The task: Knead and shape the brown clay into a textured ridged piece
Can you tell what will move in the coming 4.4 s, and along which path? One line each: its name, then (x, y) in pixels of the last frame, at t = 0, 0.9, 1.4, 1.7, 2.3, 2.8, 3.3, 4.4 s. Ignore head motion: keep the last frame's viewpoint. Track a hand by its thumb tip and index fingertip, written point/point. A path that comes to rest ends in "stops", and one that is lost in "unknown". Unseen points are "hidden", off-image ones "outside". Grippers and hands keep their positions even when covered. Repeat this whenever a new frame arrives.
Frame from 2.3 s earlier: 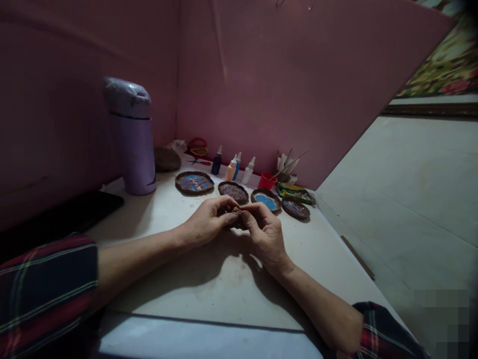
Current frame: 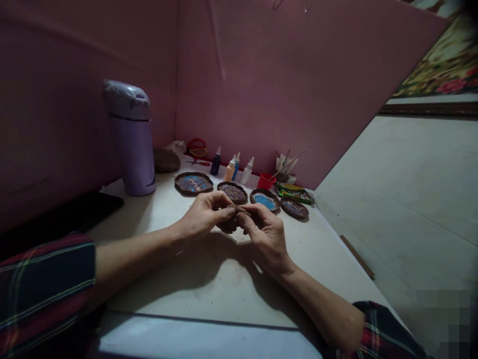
flattened brown clay piece: (231, 220) (233, 218) (231, 221) (232, 221) (233, 219) (236, 215) (243, 216) (249, 216)
left hand: (243, 210)/(236, 210) (246, 217)/(235, 209) (246, 223)/(235, 215) (247, 223)/(235, 214) (244, 215)/(237, 212) (241, 210)/(235, 208) (242, 215)/(238, 209) (243, 212)/(241, 195)

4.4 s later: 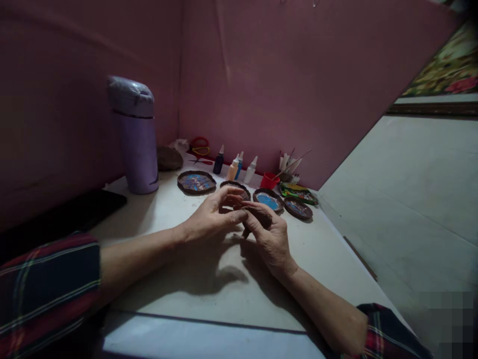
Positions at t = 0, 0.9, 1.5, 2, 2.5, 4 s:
flattened brown clay piece: (255, 216) (250, 218) (250, 220) (245, 222) (246, 223) (247, 227)
left hand: (248, 213)/(246, 196) (252, 227)/(255, 212) (252, 229)/(254, 216) (250, 229)/(250, 220) (252, 230)/(251, 220) (252, 224)/(255, 215)
right hand: (245, 213)/(244, 204) (238, 220)/(238, 213) (236, 230)/(236, 215) (235, 230)/(234, 218) (237, 233)/(235, 221) (230, 237)/(229, 227)

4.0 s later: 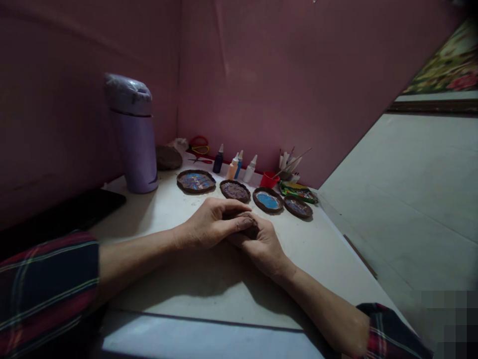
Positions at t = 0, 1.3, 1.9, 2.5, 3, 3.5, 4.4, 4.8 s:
flattened brown clay piece: (246, 225) (241, 224) (240, 224) (240, 224) (241, 224) (242, 226) (236, 217) (238, 220)
left hand: (251, 223)/(254, 213) (252, 228)/(258, 213) (250, 230)/(260, 215) (249, 226)/(256, 219) (248, 227)/(254, 223) (242, 228)/(252, 223) (239, 211)/(241, 208) (239, 210)/(241, 209)
right hand: (229, 235)/(229, 225) (224, 236)/(223, 221) (229, 235)/(229, 228) (230, 235)/(231, 213) (230, 235)/(231, 211) (229, 236)/(231, 213) (229, 227)/(230, 222) (230, 228)/(231, 226)

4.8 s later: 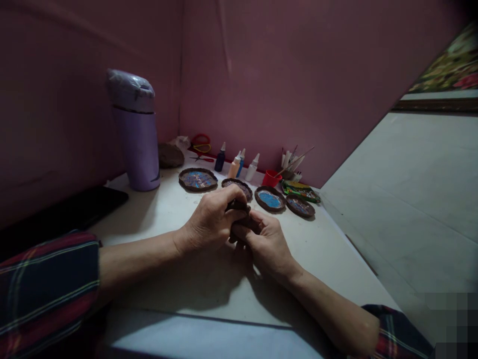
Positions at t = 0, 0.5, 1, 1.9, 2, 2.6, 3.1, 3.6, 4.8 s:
right hand: (233, 228)/(234, 226) (235, 223)/(234, 221) (231, 226)/(232, 216) (232, 226)/(235, 228) (234, 222)/(236, 224) (239, 217)/(238, 213) (244, 218)/(239, 214) (242, 215)/(242, 211) (236, 226)/(228, 219)

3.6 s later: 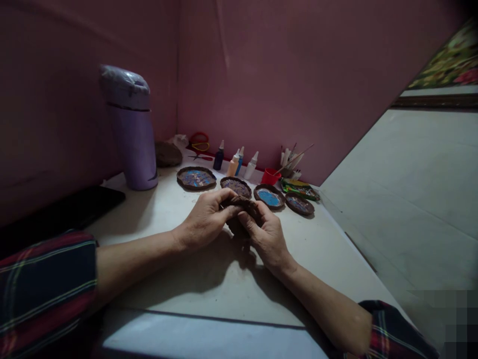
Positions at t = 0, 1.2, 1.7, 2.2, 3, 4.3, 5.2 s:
flattened brown clay piece: (242, 215) (235, 218) (235, 219) stops
right hand: (240, 213)/(240, 209) (234, 224)/(227, 217) (235, 220)/(230, 221) (232, 224)/(229, 217) (231, 225)/(229, 226) stops

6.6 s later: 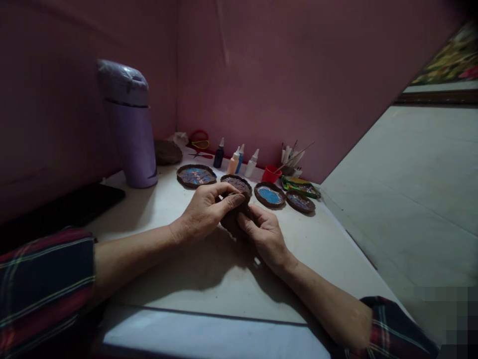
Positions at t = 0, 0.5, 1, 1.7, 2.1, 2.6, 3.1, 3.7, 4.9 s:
left hand: (245, 197)/(244, 201) (246, 198)/(243, 203) (252, 207)/(250, 196) (250, 199)/(252, 198) (248, 197)/(252, 197) (249, 198)/(250, 188) (246, 193)/(247, 185) (245, 196)/(243, 204) (247, 194)/(244, 187)

